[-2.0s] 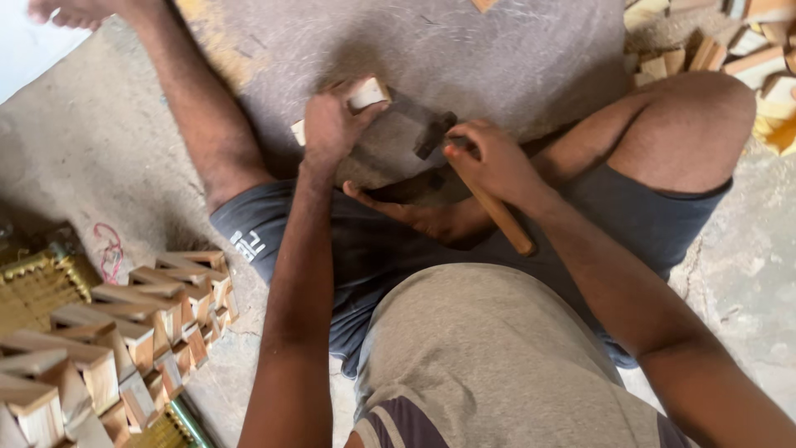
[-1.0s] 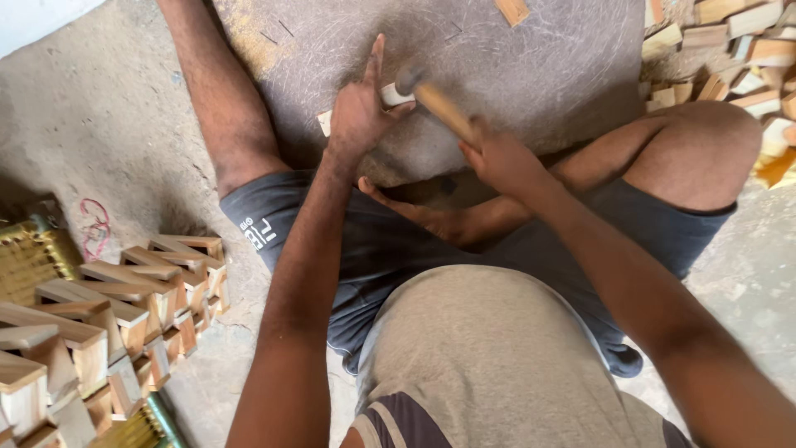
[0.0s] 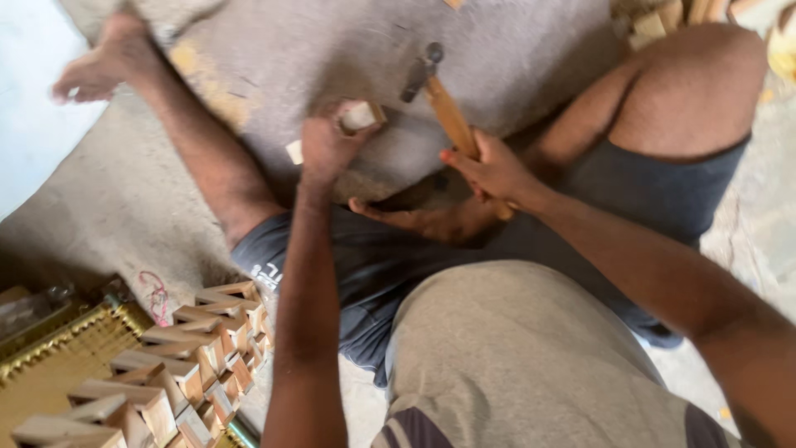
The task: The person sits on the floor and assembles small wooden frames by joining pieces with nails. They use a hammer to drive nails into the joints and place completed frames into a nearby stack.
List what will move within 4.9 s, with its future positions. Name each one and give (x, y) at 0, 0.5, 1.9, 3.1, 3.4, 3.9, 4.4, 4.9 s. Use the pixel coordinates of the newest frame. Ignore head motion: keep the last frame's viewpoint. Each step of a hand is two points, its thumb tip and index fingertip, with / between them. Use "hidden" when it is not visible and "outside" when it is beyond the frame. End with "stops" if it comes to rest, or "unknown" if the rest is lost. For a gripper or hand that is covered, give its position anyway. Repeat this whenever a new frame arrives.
hammer with wooden handle: (458, 129) (435, 143) (456, 159) (459, 167) stops
pale rectangular wooden frame: (342, 126) (341, 119) (350, 139) outside outside hidden hidden hidden
orange-brown wooden strip: (455, 3) (455, 3) (455, 3) (455, 3) (455, 3) (455, 3) (455, 3) outside
left hand: (378, 116)/(363, 95) (372, 117)/(361, 93) (375, 127)/(370, 115) outside outside outside (277, 179)/(281, 158) (341, 139)/(337, 127)
right hand: (442, 150)/(454, 148) (424, 159)/(429, 162) (454, 172)/(468, 137) (458, 149)/(450, 124) (457, 151)/(446, 128) (455, 145)/(443, 124) (432, 60)/(423, 50) (481, 2)/outside

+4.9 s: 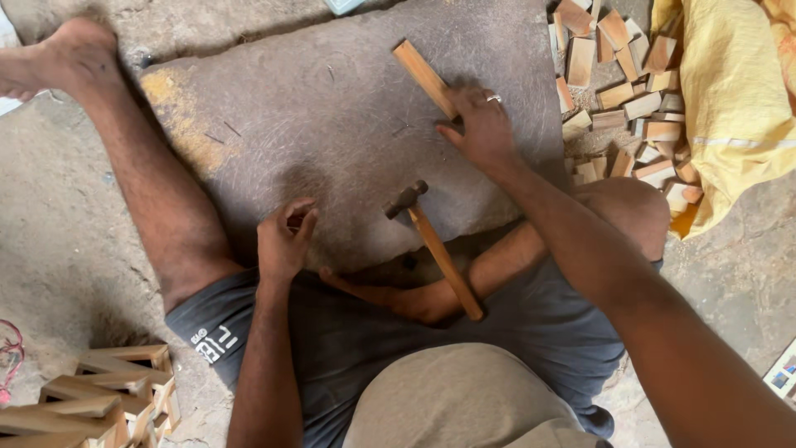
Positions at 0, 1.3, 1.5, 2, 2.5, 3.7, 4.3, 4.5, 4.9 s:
hammer with wooden handle: (437, 248) (437, 248) (437, 248) (437, 248) (437, 248) (437, 248) (432, 222) (530, 293) (443, 229)
orange-brown wooden strip: (429, 80) (301, 207) (311, 180) (301, 174) (297, 174) (295, 207) (300, 212) (297, 209) (275, 163)
small pale wooden block: hidden (605, 102) (561, 93) (369, 205) (344, 185) (330, 193) (331, 201) (329, 197) (292, 147)
left hand: (315, 210)/(310, 198) (269, 182)/(288, 168) (239, 181)/(278, 149) (254, 167)/(262, 149) (251, 168)/(264, 146) (340, 206)/(331, 177) (342, 208)/(330, 186) (338, 209)/(327, 185) (279, 169)/(277, 174)
right hand: (450, 120)/(459, 87) (621, 96)/(620, 84) (556, 109)/(545, 104) (373, 201)/(360, 193) (344, 187)/(339, 165) (343, 204)/(337, 174) (439, 267)/(446, 254) (433, 275)/(435, 251) (449, 273)/(456, 262)

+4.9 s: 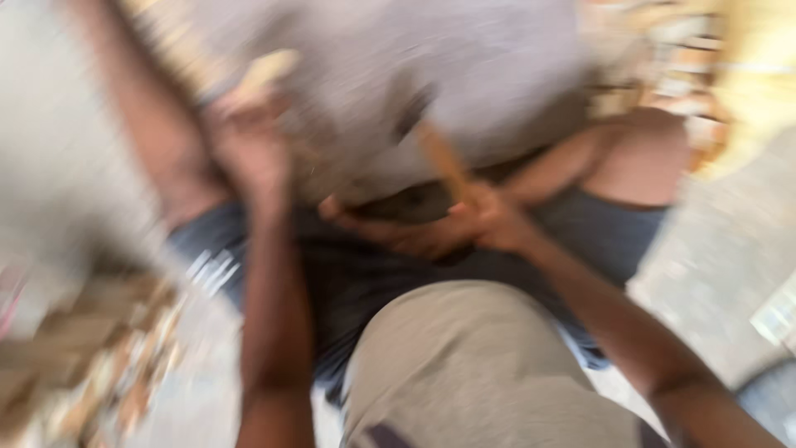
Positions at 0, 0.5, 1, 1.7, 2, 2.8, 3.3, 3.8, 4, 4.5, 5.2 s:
hammer with wooden handle: (443, 161) (426, 196) (426, 196) (426, 196) (426, 196) (417, 154) (409, 147) (436, 177) stops
orange-brown wooden strip: (255, 90) (324, 140) (314, 136) (281, 145) (283, 146) (290, 149) (292, 148) (318, 122) (317, 121) (312, 132) (312, 132)
small pale wooden block: (271, 68) (276, 123) (275, 127) (240, 164) (243, 163) (255, 165) (252, 166) (274, 143) (276, 139) (269, 151) (269, 151)
small tan wooden block: hidden hidden outside (313, 128) (321, 125) (321, 131) (325, 128) (351, 98) (351, 95) (350, 106) (350, 106)
light brown wooden strip: hidden hidden hidden hidden hidden hidden hidden hidden outside outside (382, 138)
left hand: (259, 94)/(258, 102) (266, 117)/(241, 110) (345, 152)/(335, 121) (330, 139)/(311, 106) (333, 139)/(319, 108) (335, 142)/(319, 123) (337, 142)/(323, 117) (290, 163)/(281, 130) (261, 161)/(270, 126) (253, 135)/(240, 108) (375, 134)/(370, 102)
right hand: (451, 203)/(458, 193) outside outside (333, 138)/(322, 108) (334, 138)/(321, 109) (431, 191)/(431, 173) (419, 182)/(431, 168) (445, 50)/(442, 35) outside unknown

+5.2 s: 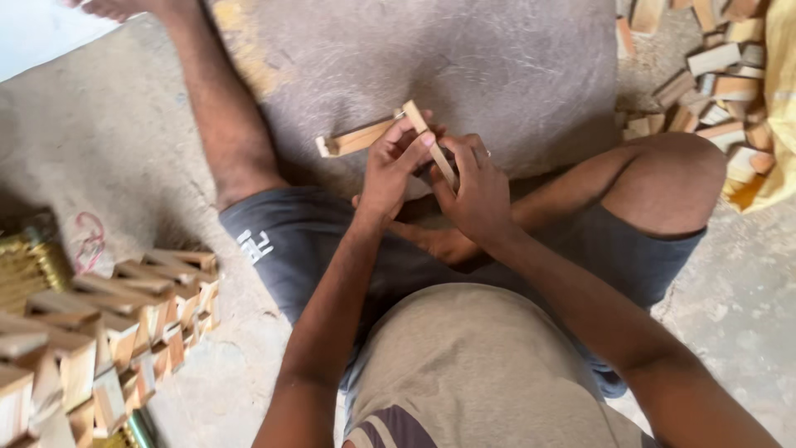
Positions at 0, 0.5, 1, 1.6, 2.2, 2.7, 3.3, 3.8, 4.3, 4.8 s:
hammer with wooden handle: (478, 193) (478, 193) (478, 193) (465, 184) (478, 147) (491, 105) (497, 120) (473, 142) (465, 136) (470, 121)
light brown wooden strip: (430, 144) (445, 153) (376, 116) (378, 115) (379, 123) (375, 121) (376, 121) (376, 120) (350, 127) (376, 129)
left hand: (426, 141)/(428, 114) (410, 156)/(388, 118) (404, 126)/(393, 94) (404, 123)/(397, 96) (406, 126)/(395, 87) (408, 129)/(402, 85) (406, 134)/(401, 97) (411, 122)/(402, 98) (405, 130)/(391, 107) (405, 134)/(382, 74)
right hand: (434, 175)/(444, 141) (477, 164)/(467, 159) (491, 162)/(494, 142) (451, 192)/(462, 172) (474, 183)/(484, 157) (479, 149)/(487, 143) (482, 150)/(490, 155) (456, 165)/(462, 167) (473, 164)/(474, 145) (475, 160)/(486, 152)

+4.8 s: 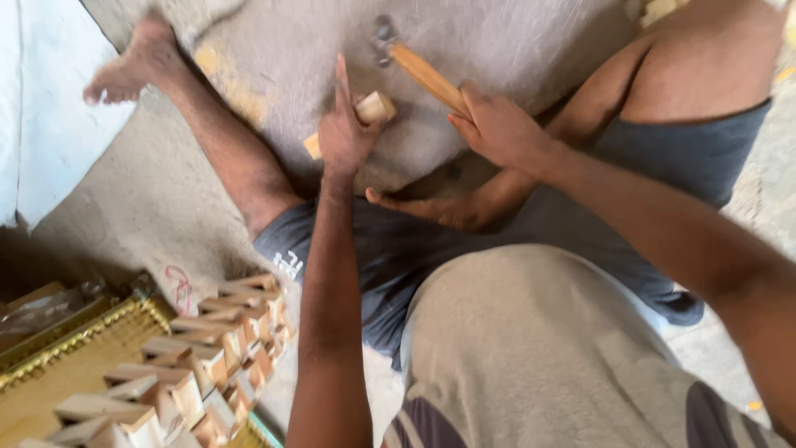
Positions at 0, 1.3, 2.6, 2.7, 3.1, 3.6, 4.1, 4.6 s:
hammer with wooden handle: (438, 86) (476, 143) stops
light brown wooden strip: (353, 122) (364, 166) hidden hidden hidden hidden hidden hidden
left hand: (386, 117)/(341, 65) (331, 195)/(307, 194) outside outside outside (339, 162)/(337, 144) (359, 135)/(352, 115) (353, 137)/(349, 118)
right hand: (458, 125)/(471, 111) (391, 212)/(382, 189) (452, 174)/(438, 147) (452, 174)/(436, 146) (449, 171)/(437, 145) (464, 201)/(450, 178) outside outside

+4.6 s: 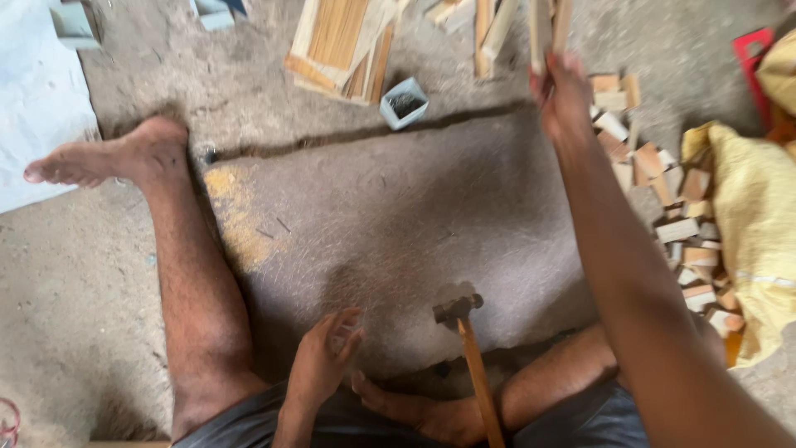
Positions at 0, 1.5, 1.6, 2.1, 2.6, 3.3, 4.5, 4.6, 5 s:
beige wooden strip: (550, 35) (319, 306) (325, 301) (332, 296) (316, 299) (291, 351) (310, 315) (322, 319) (325, 326)
small orange and cream wooden block: hidden (630, 181) (630, 181) (629, 168) (574, 260) (381, 324) (348, 294) (356, 300) (360, 287)
left hand: (359, 334)/(355, 310) (294, 275)/(327, 274) (305, 267)/(334, 266) (312, 268)/(335, 267) (306, 264)/(328, 252) (253, 309)/(294, 278) (357, 309)/(344, 290) (358, 303)/(343, 286) (373, 308)/(355, 301)
right hand: (552, 59)/(542, 58) (662, 207)/(669, 201) (636, 207)/(643, 203) (617, 199)/(632, 180) (599, 271)/(603, 228) (378, 339)/(365, 315) (374, 303)/(361, 284) (369, 305)/(356, 280) (382, 288)/(381, 275)

